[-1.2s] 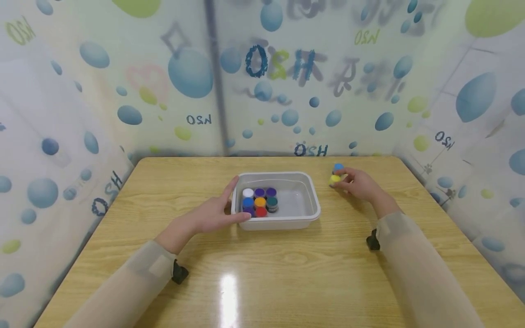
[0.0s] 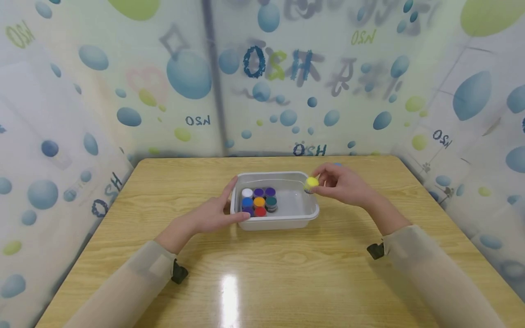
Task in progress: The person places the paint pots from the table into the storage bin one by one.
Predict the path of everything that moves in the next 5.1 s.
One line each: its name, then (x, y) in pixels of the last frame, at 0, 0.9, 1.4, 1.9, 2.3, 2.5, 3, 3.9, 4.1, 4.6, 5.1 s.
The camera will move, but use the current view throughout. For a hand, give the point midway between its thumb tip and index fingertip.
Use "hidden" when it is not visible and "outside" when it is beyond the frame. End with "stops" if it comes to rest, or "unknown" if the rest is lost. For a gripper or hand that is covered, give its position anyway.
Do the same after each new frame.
paint pot with yellow lid: (311, 185) (275, 197) (273, 207) (273, 210) stops
right hand: (308, 186) (272, 199) (269, 207) (269, 210) (269, 212) (269, 211) (276, 191) (328, 189) (331, 187) (340, 175) (338, 168)

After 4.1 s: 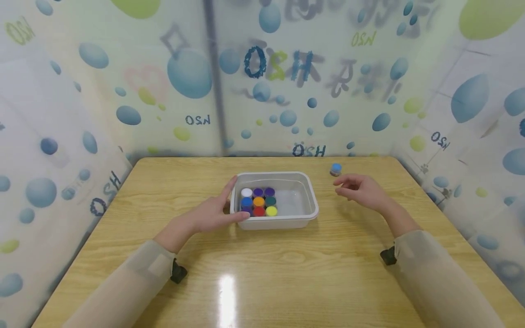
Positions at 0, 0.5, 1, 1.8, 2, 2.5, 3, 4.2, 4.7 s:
paint pot with light blue lid: (336, 169) (336, 169) (336, 169) (336, 169) (336, 172) (335, 173) (331, 176) (283, 183) (283, 186)
right hand: (331, 188) (340, 176) (337, 168) (331, 168) (331, 171) (331, 173) (328, 176) (279, 182) (278, 186)

